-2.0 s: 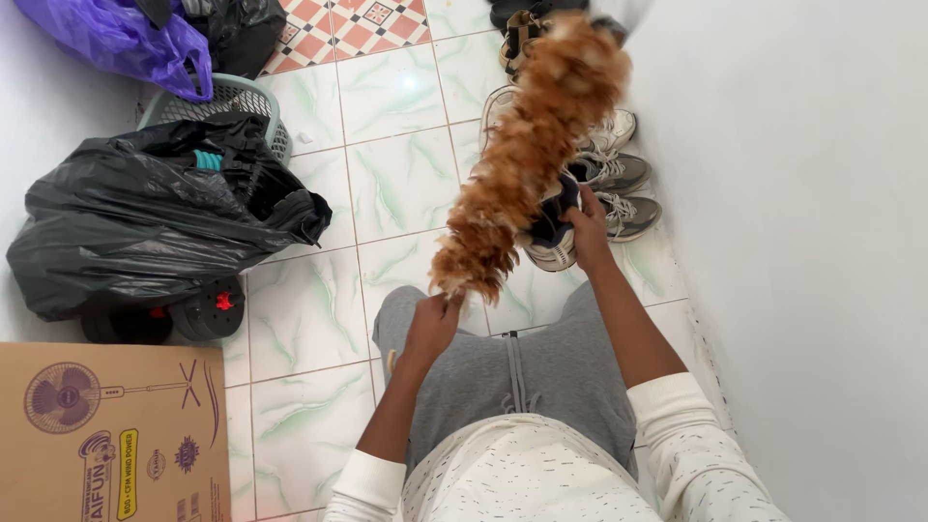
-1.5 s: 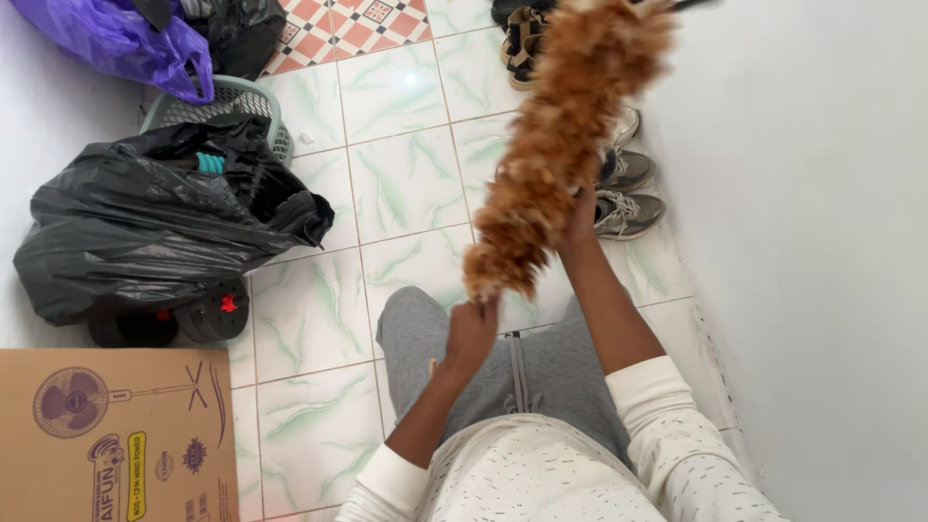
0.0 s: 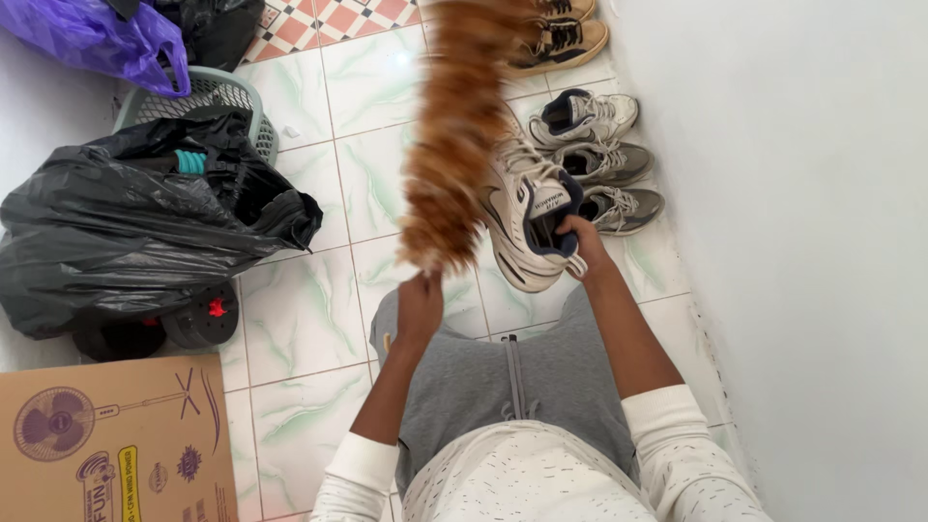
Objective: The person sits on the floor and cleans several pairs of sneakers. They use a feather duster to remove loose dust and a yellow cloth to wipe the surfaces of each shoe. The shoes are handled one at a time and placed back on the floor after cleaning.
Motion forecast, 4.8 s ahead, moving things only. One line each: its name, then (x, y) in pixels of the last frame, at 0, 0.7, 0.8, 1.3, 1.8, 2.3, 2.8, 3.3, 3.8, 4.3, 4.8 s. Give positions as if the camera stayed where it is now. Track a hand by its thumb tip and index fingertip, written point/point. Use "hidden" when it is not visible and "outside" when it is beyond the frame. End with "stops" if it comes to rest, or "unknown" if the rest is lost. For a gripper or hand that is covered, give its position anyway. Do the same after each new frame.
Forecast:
brown feather duster: (457, 133) (405, 146) (406, 143) (420, 157) (421, 166) (434, 182) (434, 182) (434, 182) (431, 165) (421, 154) (533, 162)
white Nike sneaker with navy lining: (522, 203) (520, 219) (524, 220) (526, 211) (531, 208) (520, 222) (500, 229) (518, 220) (531, 216) (531, 221) (563, 192)
left hand: (439, 263)/(433, 297) (419, 245)/(424, 270) (421, 241)/(427, 262) (434, 236)/(430, 248) (453, 263)/(424, 261) (478, 251)/(517, 244) (498, 241)/(488, 227) (507, 241)/(500, 232) (458, 261)/(428, 260) (440, 235)/(437, 239) (447, 247)/(434, 264)
right hand: (564, 226)/(545, 217) (565, 250)/(553, 223) (563, 253)/(553, 234) (559, 246)/(551, 232) (560, 247)/(552, 231) (569, 269)/(546, 256) (605, 255)/(584, 248) (577, 225)/(556, 233) (567, 231)/(546, 231) (565, 237)/(544, 237) (603, 170)/(577, 169)

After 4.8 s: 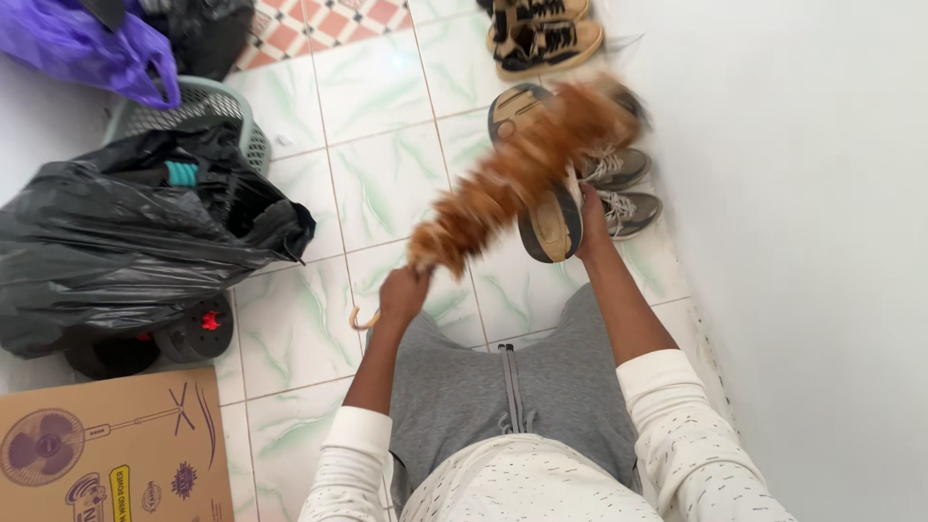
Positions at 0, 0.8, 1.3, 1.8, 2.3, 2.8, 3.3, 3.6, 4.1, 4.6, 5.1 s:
brown feather duster: (515, 177) (540, 181) (445, 168) (467, 157) (468, 151) (559, 208) (433, 197) (459, 181) (464, 214) (483, 221) (425, 212)
white Nike sneaker with navy lining: (545, 203) (508, 154) (541, 183) (540, 184) (527, 213) (529, 166) (534, 190) (536, 205) (535, 235) (529, 255) (521, 249)
left hand: (434, 263)/(422, 279) (431, 284)/(411, 287) (432, 298)/(428, 323) (432, 284)/(424, 303) (461, 273)/(457, 301) (455, 316)/(442, 321) (429, 313)/(425, 333) (433, 305)/(425, 320) (432, 316)/(422, 331) (430, 314)/(417, 331) (420, 317)/(414, 340)
right hand: (583, 181)/(558, 180) (585, 183)/(564, 175) (588, 195)/(557, 191) (578, 191)/(552, 190) (565, 208)/(541, 207) (578, 203)/(547, 200) (574, 207)/(548, 205) (569, 211)/(544, 215) (546, 238)/(568, 247) (531, 254)/(555, 259) (546, 249)/(567, 262)

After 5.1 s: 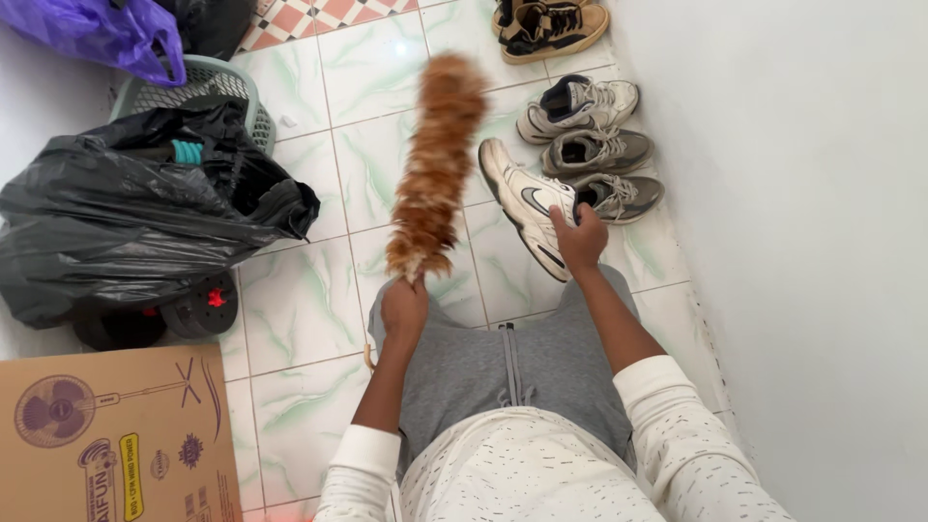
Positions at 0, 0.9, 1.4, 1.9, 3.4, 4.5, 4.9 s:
brown feather duster: (435, 174) (397, 200) (393, 210) (359, 217) stops
white Nike sneaker with navy lining: (529, 206) (531, 206) (538, 227) (517, 229) (473, 145) (429, 209) (429, 209)
left hand: (426, 268)/(418, 292) (379, 274)/(372, 286) (368, 286)/(365, 289) (488, 280)/(470, 266) (439, 198)/(453, 194) (422, 280)/(433, 280) (258, 407)/(256, 389)
right hand: (554, 206)/(575, 221) (579, 212)/(558, 217) (574, 234)/(565, 238) (528, 228)/(527, 228) (495, 101)/(506, 87) (428, 273)/(418, 267) (245, 385)/(236, 377)

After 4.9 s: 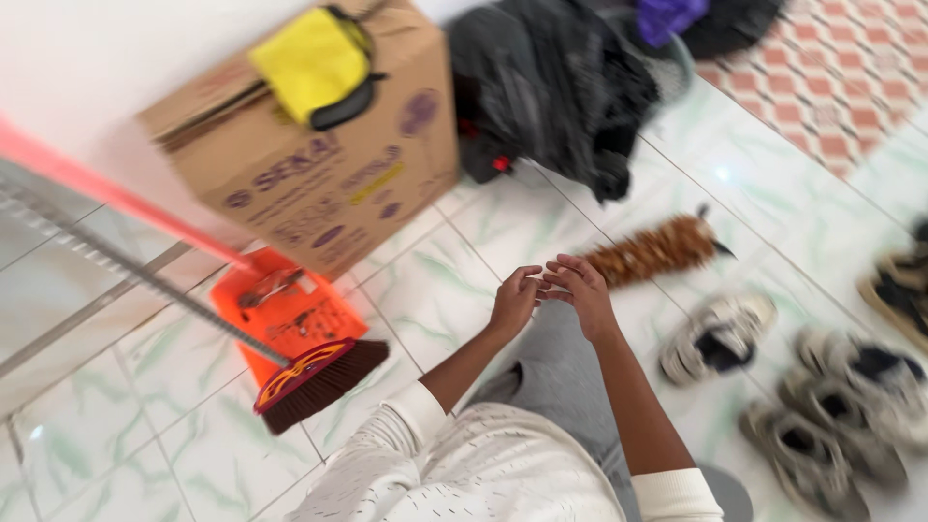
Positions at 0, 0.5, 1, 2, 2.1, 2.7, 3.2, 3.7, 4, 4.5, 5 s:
white Nike sneaker with navy lining: (718, 336) (718, 336) (718, 336) (718, 336) (718, 336) (718, 336) (718, 336) (711, 354) (705, 349) (685, 340) (644, 427)
yellow cloth with black edging: (319, 65) (319, 65) (326, 21) (518, 218) (594, 313) (637, 517) (633, 504) (691, 466) (710, 440) (702, 463) (756, 396)
left hand: (536, 281)/(541, 271) (399, 192)/(396, 188) (305, 27)/(273, 43) (501, 232)/(516, 212) (573, 308)/(590, 292) (656, 500)/(654, 485) (624, 422)/(627, 421) (695, 392)/(685, 387) (693, 392)/(666, 392) (677, 381)/(659, 377) (642, 408)/(627, 419)
right hand: (566, 271)/(559, 259) (431, 170)/(430, 167) (346, 38)/(359, 36) (578, 306)/(583, 291) (626, 369)/(626, 348) outside outside/(654, 508) (718, 477)/(712, 467) (735, 445)/(731, 436) (734, 463)/(730, 461) (729, 421)/(774, 390)

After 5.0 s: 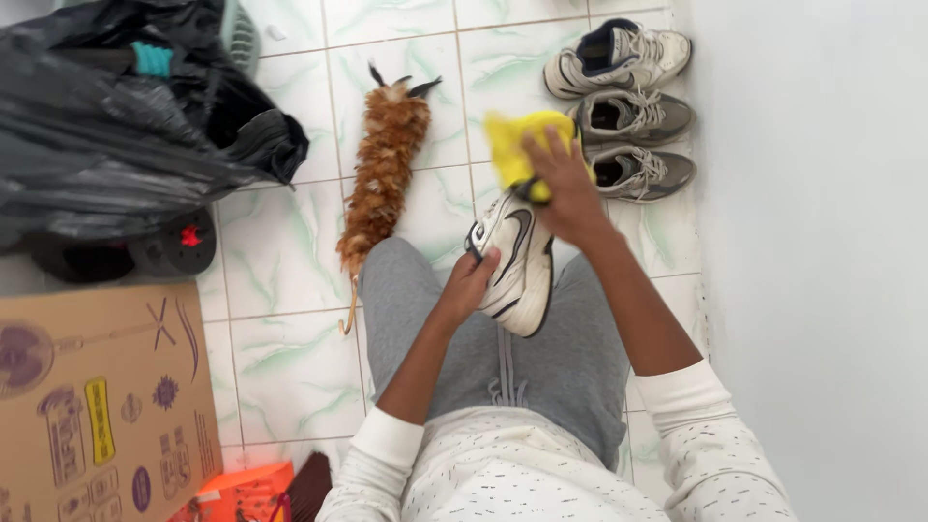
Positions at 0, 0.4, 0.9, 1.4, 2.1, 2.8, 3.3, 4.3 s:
white Nike sneaker with navy lining: (513, 254) (486, 187) (488, 194) (469, 181) (536, 146) (530, 197) (522, 198) (481, 187)
yellow cloth with black edging: (532, 149) (527, 314) (510, 208) (496, 313) (546, 287) (618, 233) (563, 240) (550, 317)
left hand: (494, 250)/(500, 263) (466, 254)/(486, 242) (473, 258)/(488, 257) (455, 263)/(471, 269) (531, 304)/(533, 286) (533, 306)/(526, 310) (528, 292)/(529, 294) (468, 250)/(478, 253)
right hand: (536, 195)/(527, 143) (546, 362)/(504, 327) (511, 244)/(523, 194) (503, 358)/(494, 321) (522, 330)/(516, 288) (630, 235)/(640, 192) (558, 284)/(552, 239) (573, 331)/(564, 303)

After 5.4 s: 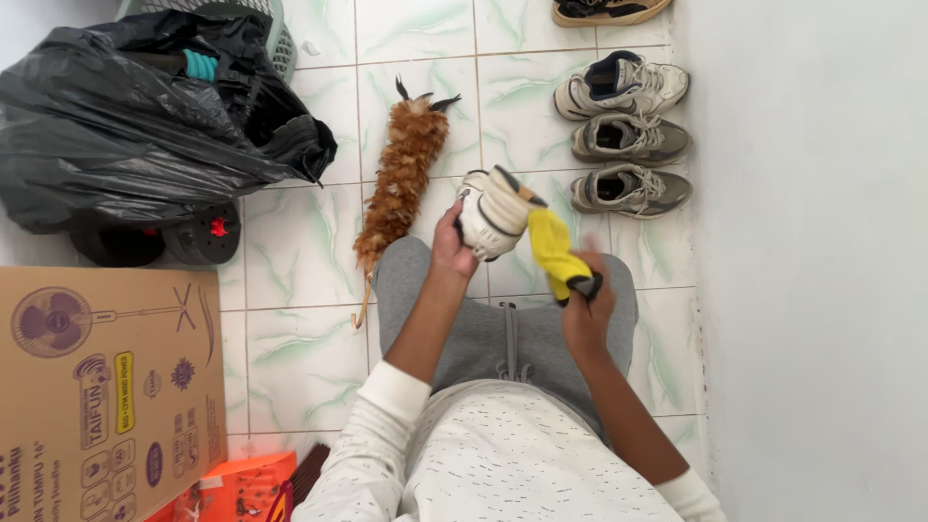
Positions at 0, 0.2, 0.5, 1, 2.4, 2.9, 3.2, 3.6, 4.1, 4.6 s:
white Nike sneaker with navy lining: (493, 213) (497, 202) (498, 189) (504, 209) (537, 222) (530, 237) (540, 229) (530, 205) (528, 208) (491, 207)
yellow cloth with black edging: (558, 255) (554, 224) (553, 244) (567, 190) (657, 98) (610, 159) (546, 217) (615, 217) (604, 222) (667, 197)
left hand: (461, 203)/(481, 194) (479, 194)/(501, 186) (462, 191)/(479, 180) (476, 211)/(497, 200) (530, 285)/(531, 254) (530, 287)/(534, 252) (528, 280)/(531, 252) (532, 275)/(530, 246) (554, 293)/(551, 260) (506, 228)/(513, 216)
right hand: (561, 279)/(560, 254) (526, 263)/(519, 232) (556, 265)/(564, 236) (550, 223)/(553, 210) (614, 158)/(641, 114) (615, 183)/(619, 162) (582, 228)/(586, 199) (654, 210)/(639, 188) (643, 202)/(650, 185) (699, 207)/(689, 189)

